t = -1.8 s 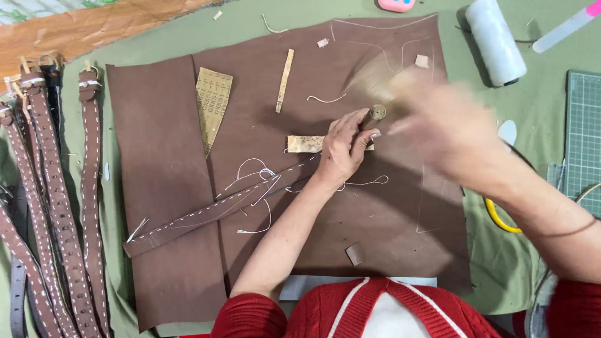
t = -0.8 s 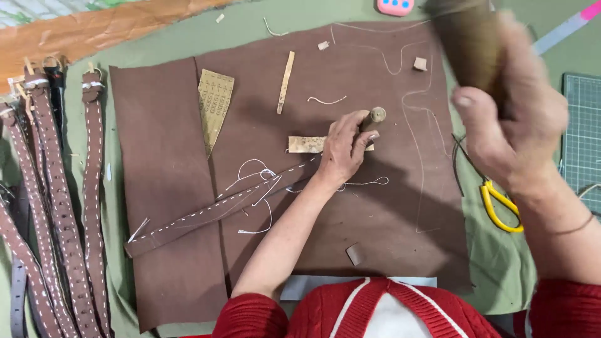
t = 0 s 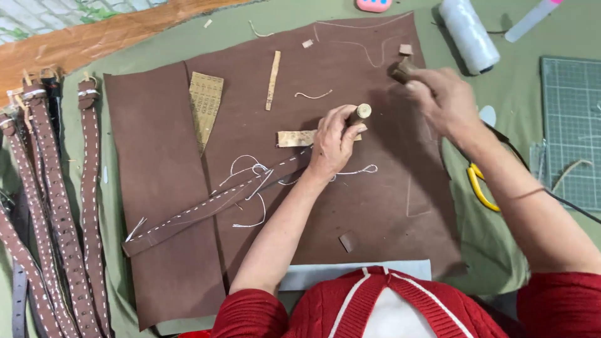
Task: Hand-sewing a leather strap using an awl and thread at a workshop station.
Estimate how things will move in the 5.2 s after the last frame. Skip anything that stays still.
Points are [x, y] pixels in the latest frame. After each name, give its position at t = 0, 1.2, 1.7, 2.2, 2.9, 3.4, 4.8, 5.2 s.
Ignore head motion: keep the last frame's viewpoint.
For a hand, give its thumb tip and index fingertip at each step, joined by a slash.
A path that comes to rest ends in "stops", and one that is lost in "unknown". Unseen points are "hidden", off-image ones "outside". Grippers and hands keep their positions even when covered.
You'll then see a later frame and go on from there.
wooden-handled awl: [358, 115] [363, 146] [364, 150] [365, 153] [366, 156] [372, 165] [389, 129] [369, 145]
large chisel with dark brown handle: [421, 82] [440, 108] stops
brown leather strap with partial white stitching: [242, 193] [244, 189] [244, 190] [246, 191] [246, 190] [245, 189] [267, 200] [261, 202]
white sewing thread with needle: [260, 176] [260, 176] [260, 176] [260, 176] [260, 176] [260, 176] [277, 185] [277, 184]
left hand: [364, 127]/[356, 109] [338, 131]/[327, 115] [338, 132]/[332, 127] [342, 136]/[337, 127] [342, 135]/[336, 126] [343, 137]/[342, 127] [366, 162]/[362, 144] [340, 138]/[331, 123]
right hand: [410, 86]/[406, 74] [366, 163]/[370, 144] [367, 159]/[366, 147] [365, 161]/[364, 147] [360, 167]/[368, 143] [377, 160]/[362, 161] [373, 143]/[380, 130] [369, 151]/[365, 134]

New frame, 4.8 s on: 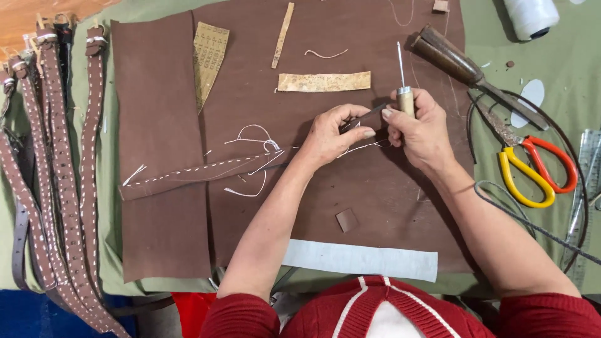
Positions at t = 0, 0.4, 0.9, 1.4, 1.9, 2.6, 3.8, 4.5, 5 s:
wooden-handled awl: [405, 96] [378, 111] [373, 121] [369, 123] [368, 123] [366, 124] [395, 134] [388, 139] [387, 124]
brown leather strap with partial white stitching: [258, 164] [253, 165] [250, 166] [250, 166] [249, 166] [247, 165] [274, 157] [275, 153] [276, 159]
white sewing thread with needle: [272, 150] [274, 150] [273, 151] [272, 150] [272, 150] [269, 149] [296, 148] [300, 143] [355, 140]
left hand: [373, 132]/[370, 112] [347, 102]/[338, 85] [347, 99]/[337, 78] [341, 98]/[332, 81] [343, 99]/[334, 83] [341, 98]/[336, 84] [389, 129]/[386, 111] [381, 121]/[382, 106] [354, 103]/[357, 94]
right hand: [384, 112]/[394, 97] [378, 118]/[375, 99] [371, 128]/[369, 112] [365, 130]/[364, 112] [363, 131]/[363, 112] [363, 133]/[361, 116] [409, 93]/[387, 125] [405, 95]/[377, 132] [389, 116]/[389, 103]

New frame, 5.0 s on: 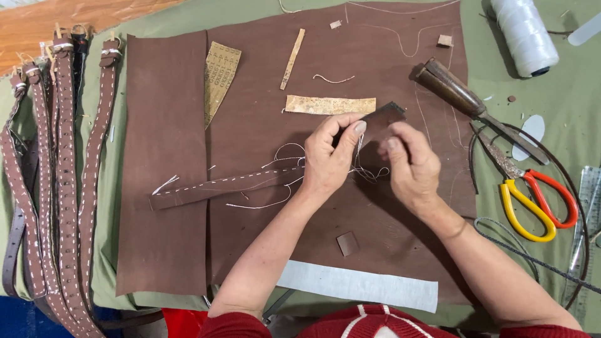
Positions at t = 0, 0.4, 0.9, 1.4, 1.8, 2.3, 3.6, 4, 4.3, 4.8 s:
wooden-handled awl: [390, 146] [396, 152] [398, 155] [400, 159] [402, 162] hidden hidden hidden hidden hidden
brown leather strap with partial white stitching: [280, 175] [284, 177] [283, 178] [284, 178] [285, 177] [289, 185] [295, 169] [304, 157] [311, 152] [310, 149]
white sewing thread with needle: [358, 160] [361, 163] [362, 164] [364, 167] [367, 166] [380, 170] [325, 159] [334, 149] [340, 143] [339, 142]
left hand: [359, 125]/[362, 116] [368, 133]/[371, 126] [370, 130]/[373, 127] [374, 131]/[377, 131] [376, 133]/[379, 134] [388, 137]/[394, 148] [398, 124]/[404, 136] [400, 126]/[403, 141] [404, 127]/[405, 141] [402, 134]/[406, 145]
right hand: [392, 139]/[392, 126] [395, 134]/[387, 135] [387, 147]/[382, 140] [387, 148]/[382, 141] [455, 143]/[398, 117] [410, 128]/[387, 131] [414, 123]/[391, 129] [423, 111]/[398, 116] [426, 112]/[401, 114] [426, 113]/[403, 119]

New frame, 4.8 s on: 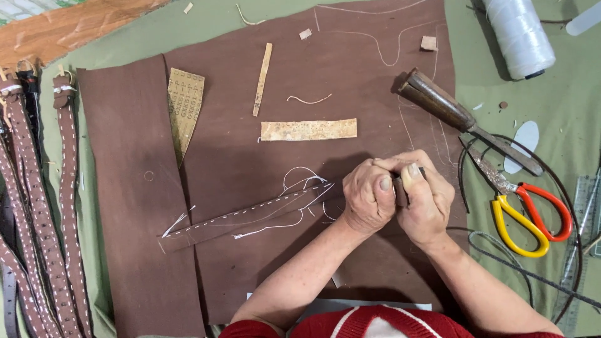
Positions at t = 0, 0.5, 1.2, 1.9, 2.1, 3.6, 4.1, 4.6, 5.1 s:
brown leather strap with partial white stitching: [285, 205] [280, 230] [281, 218] [284, 198] [281, 197] [287, 244] [291, 239] [289, 236] [282, 226]
white sewing thread with needle: [316, 189] [315, 217] [315, 198] [313, 180] [311, 180] [349, 248] [346, 238] [373, 248] [367, 206]
left hand: [382, 181]/[388, 185] [393, 182]/[411, 170] [385, 167]/[386, 179] [382, 172]/[387, 179] [382, 174]/[387, 181] outside unknown
right hand: [405, 164]/[381, 166] [410, 168]/[384, 173] [406, 154]/[377, 161] [412, 151]/[380, 156] [412, 156]/[383, 162] [372, 221]/[354, 220] [365, 218]/[350, 214] [399, 189]/[372, 193] [399, 175]/[381, 187]

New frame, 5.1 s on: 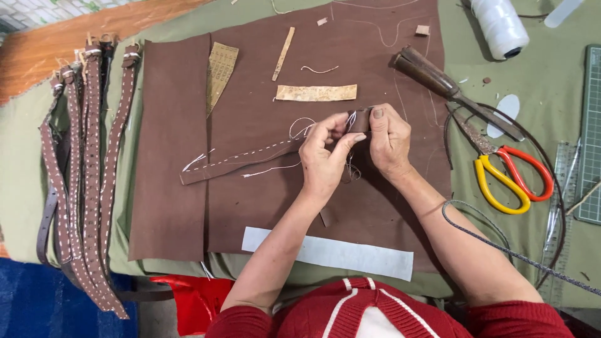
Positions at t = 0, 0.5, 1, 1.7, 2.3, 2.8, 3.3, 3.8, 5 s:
wooden-handled awl: hidden hidden hidden hidden hidden [369, 131] hidden hidden [341, 146]
brown leather strap with partial white stitching: [280, 150] [278, 153] [272, 158] [292, 146] [296, 148] [273, 158] [289, 151] [282, 152] [279, 157]
white sewing thread with needle: [349, 127] [334, 136] [328, 127] [331, 115] [337, 105] [347, 114] [340, 123] [333, 118] [319, 112]
left hand: [363, 136]/[344, 117] [334, 127]/[336, 127] [343, 127]/[346, 125] [361, 95]/[353, 106] [345, 103]/[346, 104] [348, 118]/[351, 120] [347, 113]/[343, 113] [332, 107]/[336, 118] [313, 96]/[318, 103]
right hand: [380, 108]/[366, 126] [375, 110]/[362, 129] [368, 111]/[360, 131] [365, 115]/[363, 137] [370, 107]/[362, 132] [374, 103]/[366, 127] [361, 114]/[360, 133] [358, 116]/[359, 136] [348, 128]/[340, 150]

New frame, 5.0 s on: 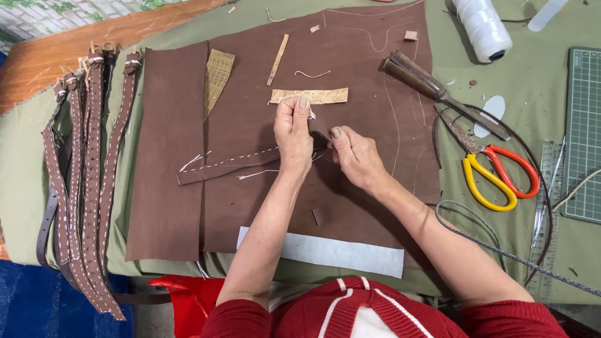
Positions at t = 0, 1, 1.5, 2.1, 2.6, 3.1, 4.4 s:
wooden-handled awl: [331, 146] [332, 144] [334, 146] [337, 155] [338, 155] [336, 157] [341, 140]
brown leather strap with partial white stitching: [270, 157] [270, 157] [269, 158] [258, 161] [265, 158] [262, 160] [273, 158]
white sewing thread with needle: [310, 114] [312, 111] [313, 112] [304, 121] [294, 136] [288, 151] [288, 151]
left hand: [302, 98]/[307, 105] [304, 93]/[309, 102] [306, 94]/[309, 101] [293, 108]/[295, 106] [235, 103]/[231, 101] [331, 138]/[329, 112] [319, 101]/[320, 94]
right hand: [336, 128]/[330, 150] [336, 134]/[337, 147] [338, 132]/[338, 150] [333, 132]/[326, 153] [334, 131]/[328, 155] [334, 131]/[327, 155] [337, 142]/[336, 141]

